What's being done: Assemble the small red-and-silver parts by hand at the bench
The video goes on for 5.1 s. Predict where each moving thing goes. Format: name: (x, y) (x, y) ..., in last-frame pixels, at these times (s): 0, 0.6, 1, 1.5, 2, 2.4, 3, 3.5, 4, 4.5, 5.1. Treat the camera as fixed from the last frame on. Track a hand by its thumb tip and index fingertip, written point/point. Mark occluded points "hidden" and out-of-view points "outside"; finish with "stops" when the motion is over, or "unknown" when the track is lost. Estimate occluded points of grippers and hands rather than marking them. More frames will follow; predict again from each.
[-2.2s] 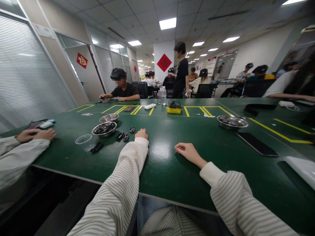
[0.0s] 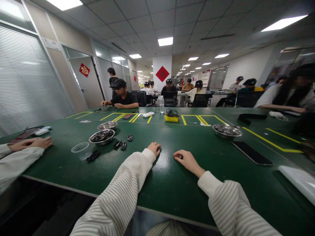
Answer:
small silver and dark red metal part: (160, 149) (170, 157) (172, 155) (169, 153) (169, 153) (169, 153) hidden hidden (168, 157) stops
small orange-red plastic part: (180, 157) (178, 155) (177, 155) (176, 153) (176, 153) (175, 152) hidden hidden hidden hidden hidden
left hand: (159, 151)/(162, 148) (171, 159)/(171, 157) (172, 158)/(172, 156) (173, 155)/(173, 152) (174, 155)/(173, 153) (173, 156)/(174, 151) (148, 144)/(148, 142) (155, 145)/(155, 141) (156, 145)/(155, 141) (168, 150)/(169, 147) (173, 160)/(173, 153)

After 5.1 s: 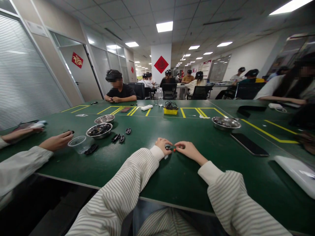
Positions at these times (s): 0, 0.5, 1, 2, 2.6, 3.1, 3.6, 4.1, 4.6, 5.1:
small orange-red plastic part: hidden (175, 147) (174, 145) hidden hidden hidden (141, 135) (151, 139) (161, 143) (172, 147)
left hand: (171, 152)/(172, 146) (171, 150)/(172, 148) (172, 147)/(172, 144) (164, 141)/(166, 139) (143, 136)/(143, 136) (145, 136)/(145, 134) (167, 150)/(168, 146) (149, 137)/(150, 136) (173, 151)/(174, 145) (167, 150)/(167, 148)
right hand: (177, 149)/(174, 147) (174, 149)/(173, 147) (175, 146)/(174, 144) (174, 150)/(172, 139) (174, 149)/(172, 143) (174, 148)/(172, 143) (174, 148)/(171, 144) (174, 148)/(171, 146) (177, 146)/(174, 145) (171, 149)/(170, 148)

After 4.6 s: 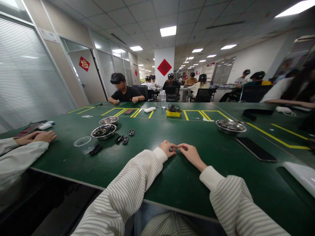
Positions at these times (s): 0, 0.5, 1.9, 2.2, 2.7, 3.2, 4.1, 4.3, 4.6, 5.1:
small orange-red plastic part: (164, 146) (175, 150) (177, 145) (177, 146) hidden hidden hidden hidden hidden (175, 150)
left hand: (176, 154)/(177, 148) (170, 152)/(170, 151) (175, 148)/(175, 145) (175, 149)/(175, 146) (166, 144)/(167, 142) (146, 138)/(147, 136) (152, 139)/(152, 136) (152, 138)/(153, 138) (173, 149)/(175, 145) (169, 152)/(169, 150)
right hand: (180, 149)/(177, 147) (174, 151)/(173, 150) (179, 146)/(177, 145) (179, 148)/(177, 146) (177, 150)/(174, 148) (177, 152)/(173, 149) (177, 151)/(173, 150) (177, 151)/(173, 150) (180, 149)/(176, 148) (175, 152)/(173, 149)

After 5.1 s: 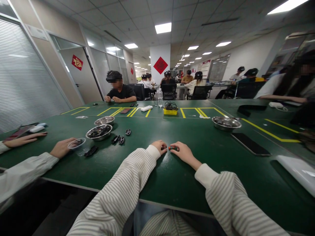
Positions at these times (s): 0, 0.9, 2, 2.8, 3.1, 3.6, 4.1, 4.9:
small orange-red plastic part: (172, 148) (173, 146) hidden (143, 134) hidden hidden hidden hidden
left hand: (167, 151)/(166, 148) (171, 148)/(172, 144) (145, 134)/(145, 133) (170, 152)/(173, 146) (150, 136)/(150, 133) (163, 140)/(168, 139) (172, 150)/(175, 148) (167, 148)/(167, 147)
right hand: (172, 151)/(170, 147) (174, 146)/(173, 148) (174, 149)/(173, 137) (178, 145)/(178, 136) (178, 146)/(177, 137) (179, 145)/(176, 138) (178, 147)/(175, 143) (170, 155)/(170, 153)

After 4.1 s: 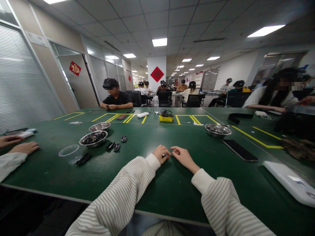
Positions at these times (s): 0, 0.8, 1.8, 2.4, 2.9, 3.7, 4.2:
small orange-red plastic part: hidden hidden (170, 151) (168, 151) (155, 147) (136, 142) hidden
left hand: (167, 157)/(170, 155) (162, 155)/(162, 154) (167, 154)/(167, 152) (166, 153)/(167, 150) (139, 142)/(140, 142) (160, 155)/(161, 148) (147, 144)/(148, 144)
right hand: (173, 153)/(170, 149) (165, 162)/(165, 160) (170, 153)/(167, 150) stops

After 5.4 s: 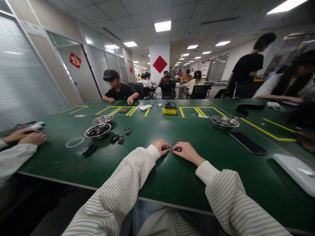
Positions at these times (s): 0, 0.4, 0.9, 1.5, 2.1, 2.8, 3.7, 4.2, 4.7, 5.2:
small silver and dark red metal part: (166, 147) (166, 148) (167, 147) (168, 145) (168, 145) hidden (141, 138) (141, 138) (161, 143) (170, 151)
small orange-red plastic part: (175, 149) (175, 148) (174, 147) (172, 145) (173, 145) hidden (155, 139) (178, 151) stops
left hand: (168, 151)/(169, 148) (168, 151)/(170, 148) (170, 150)/(171, 147) (171, 148)/(172, 144) (172, 148)/(172, 145) (146, 135)/(146, 134) (157, 140)/(157, 140) (160, 143)/(163, 137) (161, 145)/(162, 142) (172, 154)/(172, 150)
right hand: (174, 152)/(173, 151) (174, 151)/(173, 149) (174, 149)/(172, 148) (173, 147)/(172, 145) (174, 146)/(173, 145) (175, 148)/(173, 148) (175, 147)/(173, 147) (179, 148)/(175, 146) (176, 152)/(175, 151) (176, 152)/(175, 151)

